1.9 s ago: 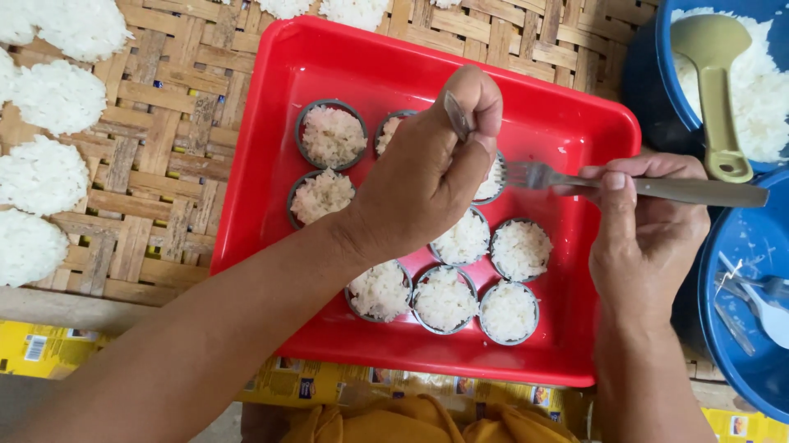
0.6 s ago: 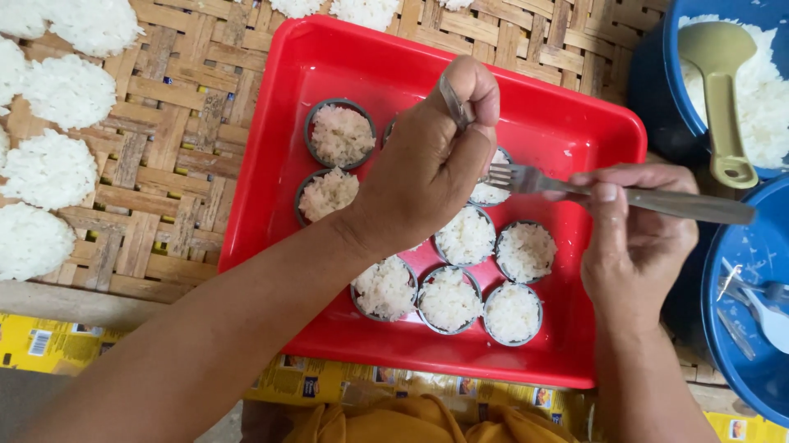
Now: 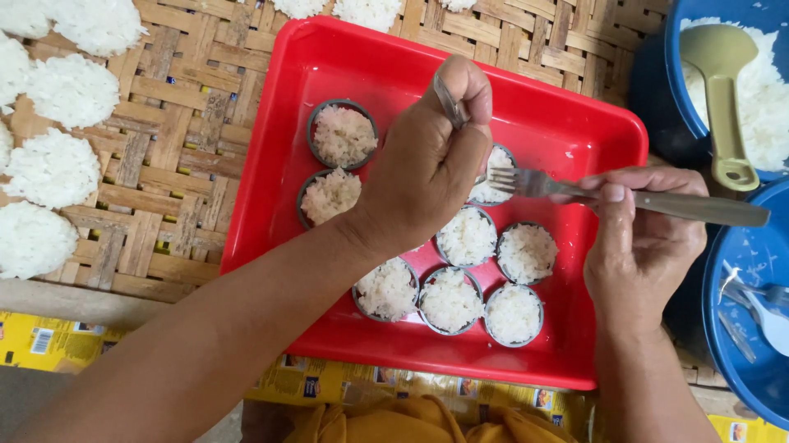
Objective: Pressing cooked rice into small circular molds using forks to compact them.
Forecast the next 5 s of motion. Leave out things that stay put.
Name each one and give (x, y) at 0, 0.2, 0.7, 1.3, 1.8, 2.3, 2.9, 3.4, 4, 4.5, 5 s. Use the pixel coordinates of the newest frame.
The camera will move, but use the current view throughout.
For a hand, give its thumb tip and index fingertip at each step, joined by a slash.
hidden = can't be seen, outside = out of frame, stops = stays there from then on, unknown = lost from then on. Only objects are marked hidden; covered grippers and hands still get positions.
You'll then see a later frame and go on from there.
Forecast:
ornate-handled metal fork: (457, 118) (455, 120) (432, 100) (450, 120) (430, 105) (441, 116) (439, 116) (446, 114) (445, 112) (338, 48) (339, 62)
plain long metal fork: (624, 197) (635, 204) (612, 208) (613, 197) (609, 195) (620, 205) (611, 200) (615, 197) (627, 190) (644, 174) (545, 122)
left hand: (474, 134)/(479, 128) (473, 135)/(478, 128) (454, 111)/(459, 100) (469, 137)/(476, 126) (452, 116)/(462, 109) (459, 125)/(468, 120) (461, 132)/(473, 115) (466, 123)/(474, 120) (466, 121)/(474, 118) (367, 70)/(370, 52) (360, 83)/(362, 74)
right hand: (613, 185)/(644, 186) (628, 188)/(644, 188) (597, 193)/(609, 193) (600, 184)/(606, 183) (597, 184)/(609, 180) (610, 190)/(625, 187) (596, 188)/(606, 186) (608, 185)/(614, 184) (622, 178)/(638, 173) (640, 163)/(658, 152) (517, 114)/(525, 113)

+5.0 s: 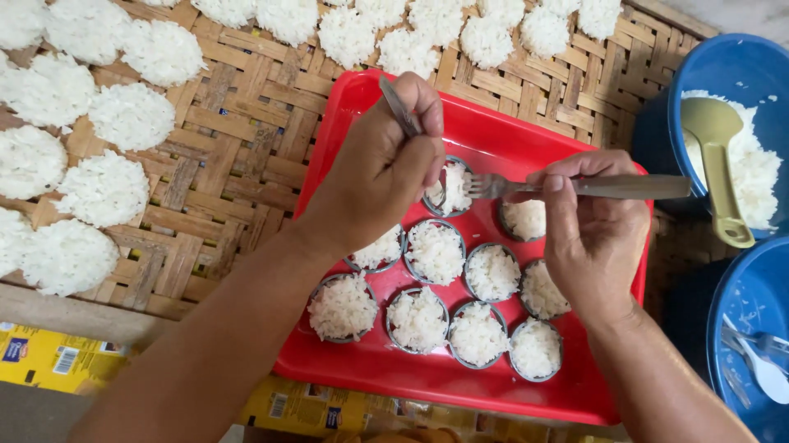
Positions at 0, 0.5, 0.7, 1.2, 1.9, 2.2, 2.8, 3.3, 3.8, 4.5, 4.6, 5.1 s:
ornate-handled metal fork: (413, 130) (419, 136) (420, 135) (415, 131) (405, 125) (418, 133) (402, 123) (400, 120) (405, 117) (376, 107) (388, 116) (390, 120)
plain long metal fork: (577, 186) (574, 179) (579, 177) (579, 181) (574, 179) (600, 184) (564, 173) (556, 174) (575, 170) (570, 176) (578, 177) (566, 183)
left hand: (427, 147)/(433, 142) (433, 150)/(436, 146) (435, 150)/(435, 145) (438, 143)/(437, 136) (427, 141)/(431, 130) (441, 148)/(441, 138) (418, 138)/(426, 133) (417, 138)/(424, 128) (421, 136)/(426, 122) (398, 125)/(409, 111) (408, 132)/(415, 126) (411, 137)/(420, 130)
right hand: (551, 177)/(559, 176) (563, 169)/(574, 167) (567, 166)/(577, 167) (571, 171)/(582, 170) (563, 170)/(572, 166) (589, 174)/(605, 168) (554, 166)/(564, 163) (549, 168)/(556, 161) (570, 161)/(579, 156) (563, 167)/(572, 162) (575, 167)/(587, 162) (556, 174)/(566, 172)

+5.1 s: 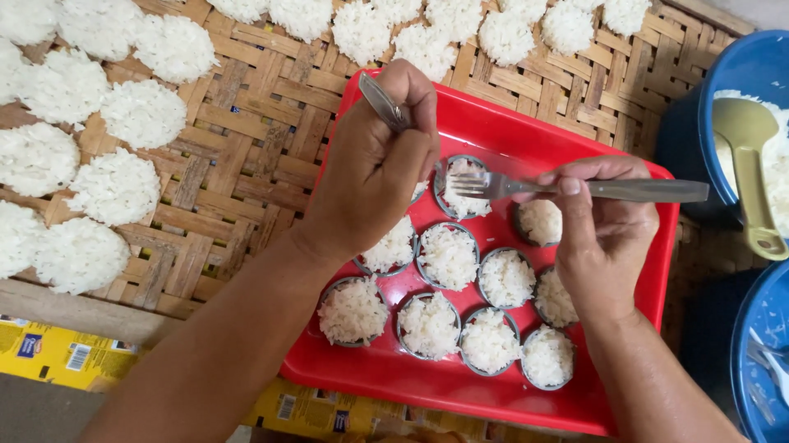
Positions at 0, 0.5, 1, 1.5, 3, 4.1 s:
ornate-handled metal fork: (399, 123) (409, 125) (406, 126) (404, 124) (418, 133) (417, 130)
plain long metal fork: (576, 188) (587, 205) (568, 198) (627, 203) (624, 195) (584, 197)
left hand: (420, 140)/(430, 133) (428, 146)/(432, 138) (426, 146)/(435, 137) (424, 143)/(434, 130) (438, 151)/(443, 141) (434, 147)/(439, 140)
right hand: (565, 179)/(576, 177) (571, 197)/(581, 190) (549, 192)/(560, 184) (611, 190)/(627, 178) (617, 182)/(628, 173) (569, 189)/(575, 182)

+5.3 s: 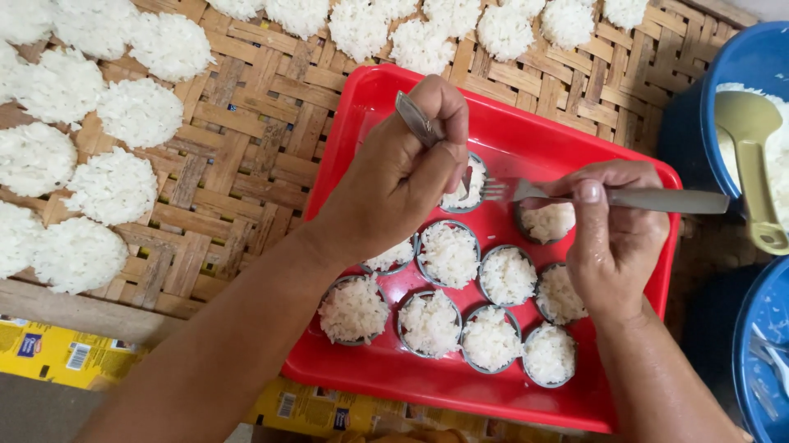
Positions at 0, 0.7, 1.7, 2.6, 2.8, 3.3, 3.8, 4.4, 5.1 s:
ornate-handled metal fork: (432, 140) (398, 117) (339, 109) (305, 126) (296, 122) (299, 120) (288, 120) (298, 125) (297, 124)
plain long metal fork: (602, 196) (573, 209) (590, 186) (521, 161) (496, 162) (534, 165) (522, 163) (516, 154) (568, 148)
left hand: (452, 153)/(457, 144) (415, 130)/(423, 124) (362, 119)/(376, 108) (330, 130)/(335, 123) (326, 133)/(329, 121) (325, 127)/(330, 118) (318, 124)/(323, 118) (325, 131)/(330, 129) (323, 133)/(328, 125)
right hand: (588, 185)/(587, 182) (562, 198)/(564, 190) (590, 177)/(591, 163) (514, 150)/(515, 146) (485, 159)/(482, 150) (538, 155)/(541, 144) (527, 152)/(527, 141) (518, 146)/(517, 140) (563, 135)/(563, 129)

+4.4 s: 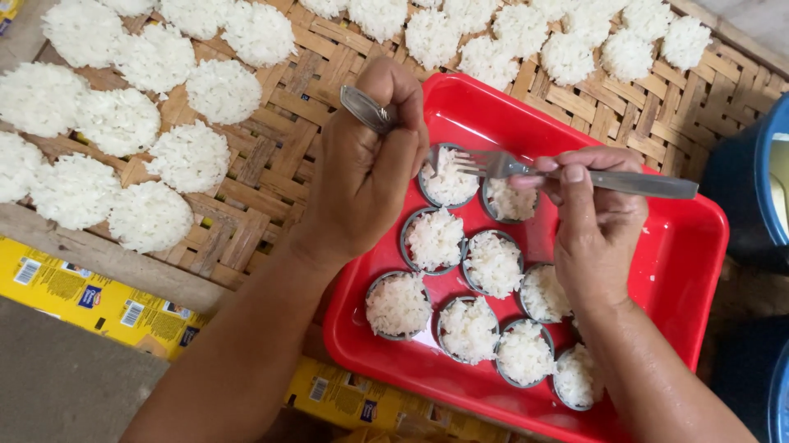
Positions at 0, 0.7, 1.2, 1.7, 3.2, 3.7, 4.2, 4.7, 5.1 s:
ornate-handled metal fork: (386, 123) (386, 122) (401, 131) (408, 151) (385, 119) (388, 128) (376, 206) (382, 228) (363, 225)
plain long metal fork: (572, 175) (628, 173) (595, 187) (578, 204) (597, 191) (605, 186) (583, 239) (575, 242) (588, 230)
left hand: (407, 131)/(416, 129) (405, 133)/(416, 125) (420, 141)/(432, 135) (427, 161)/(442, 150) (403, 132)/(412, 114) (409, 142)/(418, 121) (393, 220)/(403, 218) (398, 239)/(412, 231) (386, 233)/(396, 226)
right hand: (575, 167)/(574, 162) (625, 160)/(624, 154) (580, 173)/(583, 169) (553, 195)/(559, 190) (594, 178)/(593, 173) (592, 173)/(596, 164) (561, 230)/(558, 218) (553, 232)/(553, 220) (570, 215)/(575, 208)

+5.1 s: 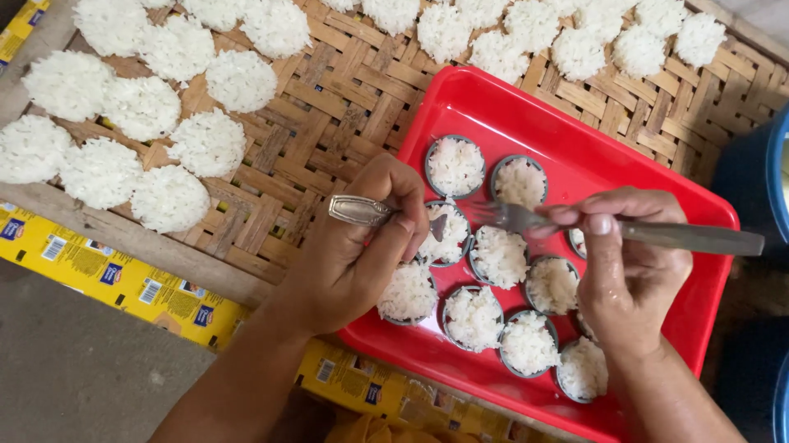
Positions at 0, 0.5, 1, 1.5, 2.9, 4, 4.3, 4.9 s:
ornate-handled metal fork: (386, 215) (379, 213) (379, 213) (378, 214) (348, 244) stops
plain long metal fork: (611, 229) (595, 214) (590, 216) (568, 213) (552, 208) (558, 212) (546, 211) (574, 215)
left hand: (408, 224)/(419, 217) (399, 220)/(408, 217) (400, 221)/(406, 219) (400, 221)/(406, 220) (374, 241)/(372, 240) (369, 246)/(367, 245) (371, 250)/(370, 246) (376, 244)/(375, 242)
right hand: (594, 213)/(600, 206) (584, 207)/(589, 199) (580, 208)/(584, 197) (561, 211)/(560, 201) (552, 204)/(547, 194) (558, 206)/(554, 198) (549, 207)/(542, 198) (573, 209)/(570, 200)

